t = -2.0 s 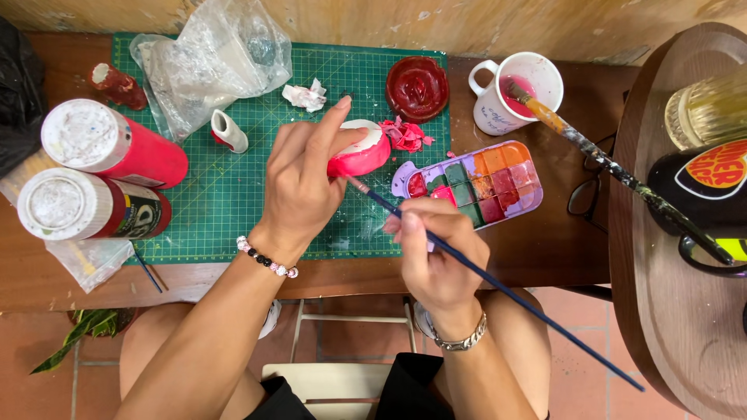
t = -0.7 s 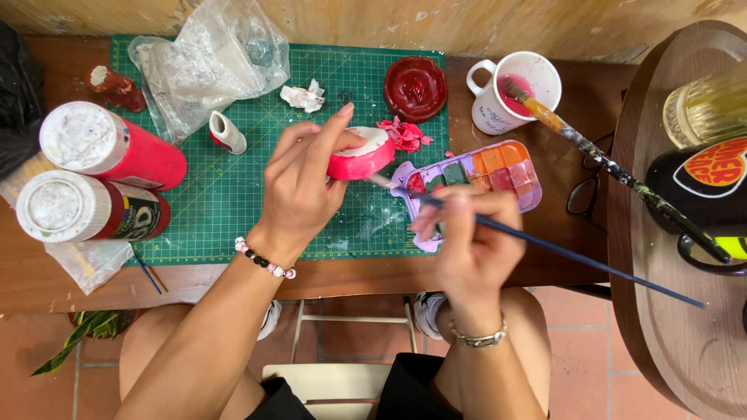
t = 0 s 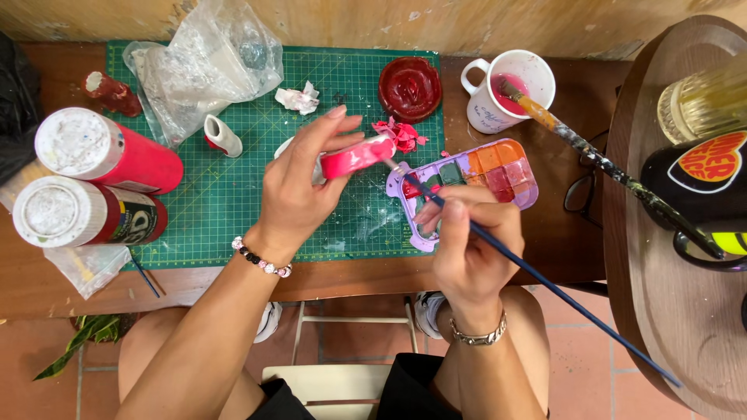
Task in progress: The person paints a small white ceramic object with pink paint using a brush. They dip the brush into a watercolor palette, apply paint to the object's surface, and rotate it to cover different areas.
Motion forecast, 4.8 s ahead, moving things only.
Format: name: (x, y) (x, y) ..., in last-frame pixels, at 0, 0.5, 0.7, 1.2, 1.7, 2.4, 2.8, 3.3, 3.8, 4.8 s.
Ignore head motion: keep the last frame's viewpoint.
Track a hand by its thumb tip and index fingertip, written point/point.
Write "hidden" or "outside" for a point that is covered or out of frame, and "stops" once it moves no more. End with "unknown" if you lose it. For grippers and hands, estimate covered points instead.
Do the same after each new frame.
long thin blue paintbrush: (531, 271) (533, 278) (553, 255) (554, 240) (558, 214) (587, 184) (592, 208) (553, 270) (564, 247) (553, 277)
left hand: (359, 148)/(346, 108) (361, 145)/(359, 117) (361, 145)/(356, 116) (359, 144)/(354, 114) (356, 143)/(350, 112) (355, 143)/(347, 107) (350, 143)/(337, 103) (360, 151)/(351, 115) (358, 151)/(354, 115) (352, 144)/(348, 109)
right hand: (455, 202)/(451, 218) (438, 203)/(435, 224) (478, 193)/(468, 209) (477, 187)/(464, 205) (518, 181)/(504, 206) (487, 178)/(482, 204) (544, 173)/(527, 193) (468, 198)/(465, 213) (499, 195)/(486, 207) (456, 212)/(452, 227)

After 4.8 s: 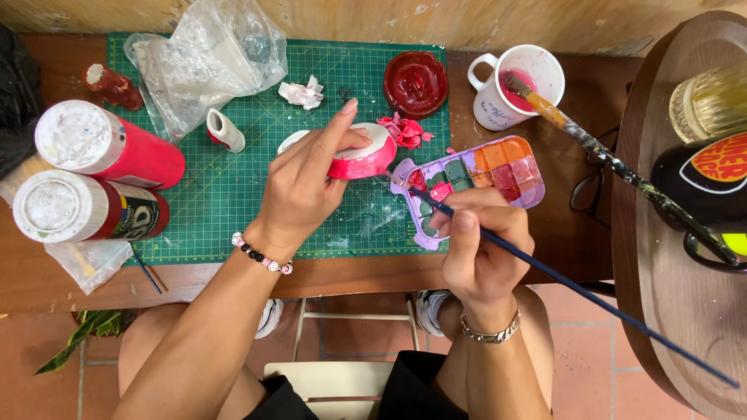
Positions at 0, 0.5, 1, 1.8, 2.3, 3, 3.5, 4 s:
long thin blue paintbrush: (560, 276) (573, 225) (523, 287) (540, 292) (531, 292) (542, 221) (512, 299) (557, 226)
right hand: (462, 210)/(457, 225) (508, 181)/(491, 191) (435, 222)/(433, 228) (451, 216)/(447, 231) (451, 211)/(449, 225) (480, 188)/(464, 197) (428, 222)/(428, 232) (493, 186)/(477, 194)

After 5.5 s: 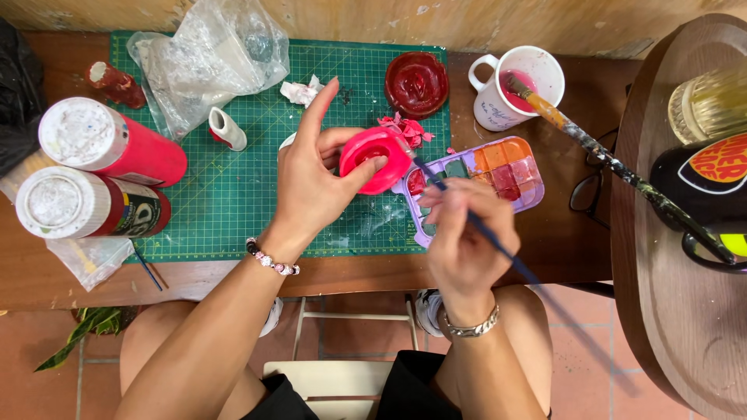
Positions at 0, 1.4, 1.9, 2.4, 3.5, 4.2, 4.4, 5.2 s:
round pink and white ceramic dish: (375, 160) (369, 152) (379, 176) (389, 195) (420, 186) (412, 192) (412, 190) (406, 184)
long thin blue paintbrush: (519, 266) (546, 254) (475, 251) (500, 234) (529, 219) (513, 209) stops
left hand: (382, 160)/(335, 83) (378, 152)/(332, 82) (346, 193)/(353, 177) (379, 227)/(391, 226) (346, 168)/(384, 167) (327, 151)/(402, 178) (326, 152)/(400, 177) (325, 145)/(398, 165)
right hand: (459, 196)/(453, 205) (494, 190)/(482, 191) (460, 181)/(439, 156) (470, 170)/(423, 149) (463, 181)/(458, 145) (450, 184)/(445, 146) (451, 181)/(447, 145) (460, 162)/(451, 141)

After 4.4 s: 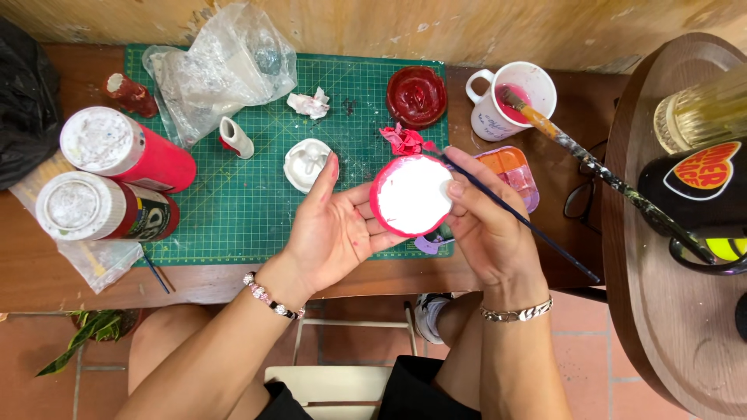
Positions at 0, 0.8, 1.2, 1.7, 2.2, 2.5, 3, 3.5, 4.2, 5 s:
round pink and white ceramic dish: (413, 195) (408, 190) (398, 177) (388, 165) (388, 166) (388, 165) (392, 172) (394, 179) stops
long thin blue paintbrush: (511, 211) (509, 214) (541, 230) (578, 239) (578, 234) (584, 223) (530, 193) (542, 196) (551, 193) (536, 191)
left hand: (332, 158)/(402, 183) (330, 152)/(400, 172) (321, 144)/(386, 164) (314, 135)/(375, 151) (315, 135)/(375, 152) (319, 135)/(373, 154) (327, 137)/(384, 156) (333, 139)/(390, 161) stops
right hand: (451, 187)/(447, 152) (460, 169)/(451, 149) (530, 177)/(487, 163) (516, 189)/(493, 214) (487, 203)/(496, 222) (545, 192)/(542, 203) (483, 176)/(475, 190) (490, 179)/(482, 192) (492, 168)/(485, 184) (493, 170)/(483, 185)

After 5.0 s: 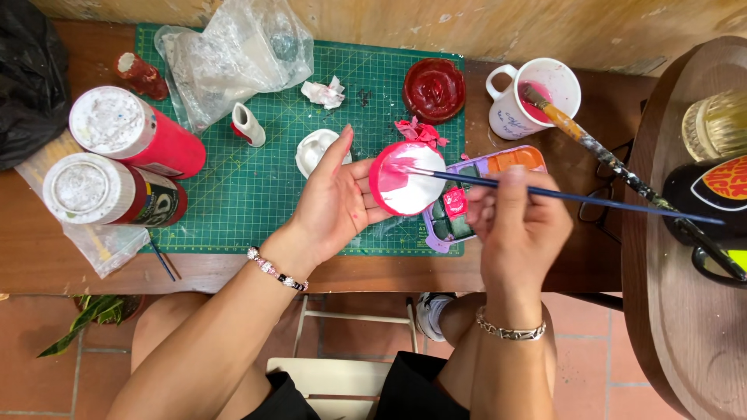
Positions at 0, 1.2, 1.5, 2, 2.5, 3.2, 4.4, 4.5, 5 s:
round pink and white ceramic dish: (407, 178) (405, 176) (404, 175) (395, 167) (393, 165) (394, 167) (396, 169) (396, 170) (392, 165)
long thin blue paintbrush: (557, 195) (567, 195) (594, 200) (608, 220) (603, 200) (604, 204) (581, 201) (558, 203) (549, 201)
left hand: (350, 132)/(404, 162) (347, 130)/(401, 157) (346, 130)/(398, 156) (337, 128)/(387, 147) stops
right hand: (512, 171)/(501, 186) (520, 180)/(506, 193) (562, 174)/(537, 184) (515, 195)/(505, 204) (519, 191)/(515, 217) (580, 178)/(560, 190) (526, 184)/(520, 183) (501, 188)/(496, 194) (495, 188)/(486, 189)

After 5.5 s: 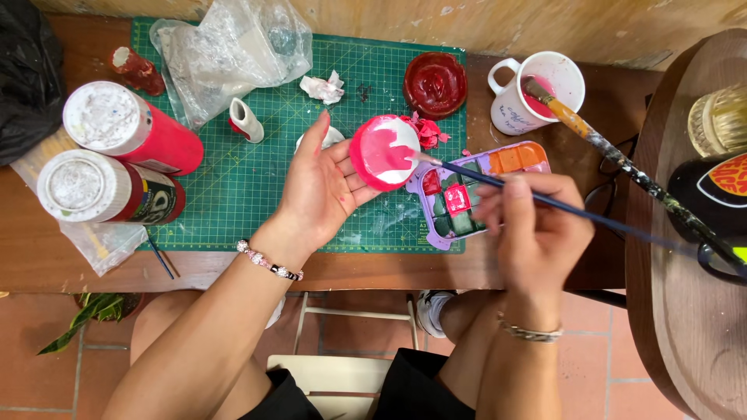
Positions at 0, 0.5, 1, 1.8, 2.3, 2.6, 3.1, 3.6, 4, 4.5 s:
round pink and white ceramic dish: (385, 152) (387, 153) (379, 146) (385, 155) (370, 140) (364, 134) (364, 132) (363, 131) (362, 129) (369, 129)
long thin blue paintbrush: (574, 211) (532, 249) (573, 243) (593, 226) (575, 259) (560, 270) (524, 258) (518, 261) (516, 271) (485, 260)
left hand: (327, 117)/(378, 134) (332, 118)/(386, 136) (318, 112)/(371, 126) (320, 111)/(379, 133) (305, 109)/(362, 120) (299, 107)/(352, 117) (298, 108)/(353, 116) (298, 107)/(350, 116) (295, 106)/(347, 112) (301, 107)/(363, 109)
right hand: (518, 178)/(513, 186) (448, 197)/(445, 205) (485, 198)/(483, 209) (540, 181)/(524, 185) (513, 198)/(500, 206) (492, 208)/(484, 220) (470, 205)/(467, 198) (471, 202)/(468, 199) (454, 223)/(451, 221) (427, 215)/(423, 211)

